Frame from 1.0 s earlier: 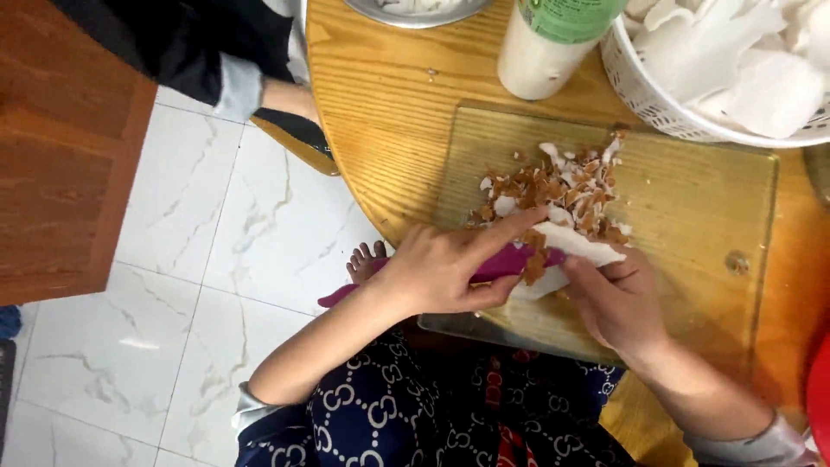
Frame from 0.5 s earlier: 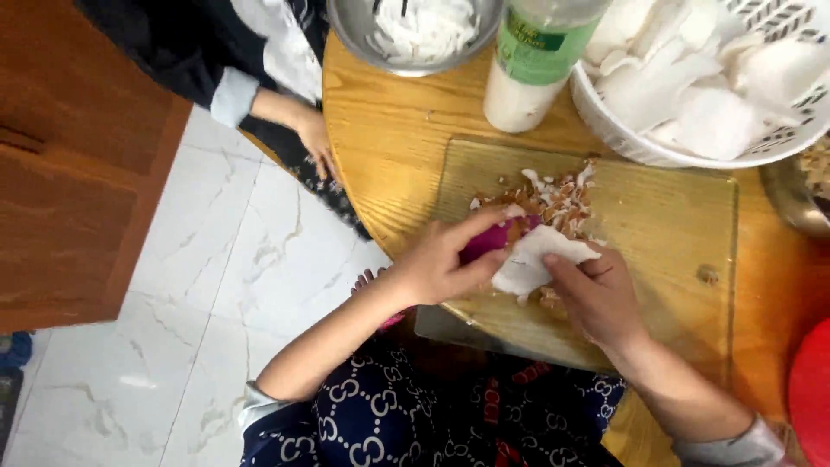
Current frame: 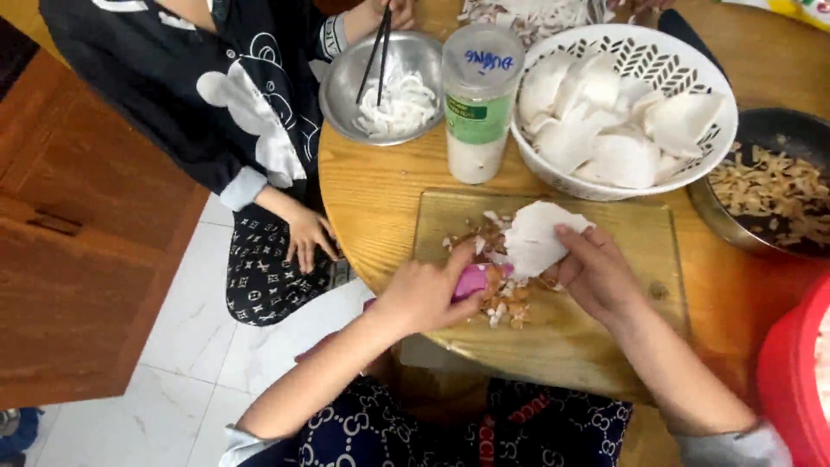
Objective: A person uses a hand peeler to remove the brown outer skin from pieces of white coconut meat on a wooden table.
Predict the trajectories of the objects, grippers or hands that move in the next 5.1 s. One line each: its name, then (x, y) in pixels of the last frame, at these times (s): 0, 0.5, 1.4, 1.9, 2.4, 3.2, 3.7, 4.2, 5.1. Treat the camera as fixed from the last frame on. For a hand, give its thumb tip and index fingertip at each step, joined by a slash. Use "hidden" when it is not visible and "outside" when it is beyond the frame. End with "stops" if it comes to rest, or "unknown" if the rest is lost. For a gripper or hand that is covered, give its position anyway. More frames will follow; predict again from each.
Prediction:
pink hand peeler: (464, 282) (489, 283) (474, 282) (471, 278) (478, 288) (483, 303) (484, 305) (452, 279) (458, 277)
white coconut meat piece: (539, 237) (539, 258) (541, 268) (535, 279) (538, 263) (524, 296) (521, 305) (539, 278) (582, 225)
left hand: (483, 305)/(481, 254) (504, 293)/(526, 243) (490, 300)/(506, 239) (488, 289)/(502, 259) (492, 297)/(511, 261) (498, 315)/(519, 280) (498, 309)/(519, 289) (464, 289)/(479, 254) (477, 289)/(479, 249)
right hand: (557, 228)/(537, 224) (551, 254)/(531, 251) (545, 266)/(535, 264) (540, 272)/(522, 257) (549, 256)/(531, 255) (511, 309)/(514, 307) (510, 311)/(516, 324) (539, 292)/(519, 267) (510, 271)/(491, 252)

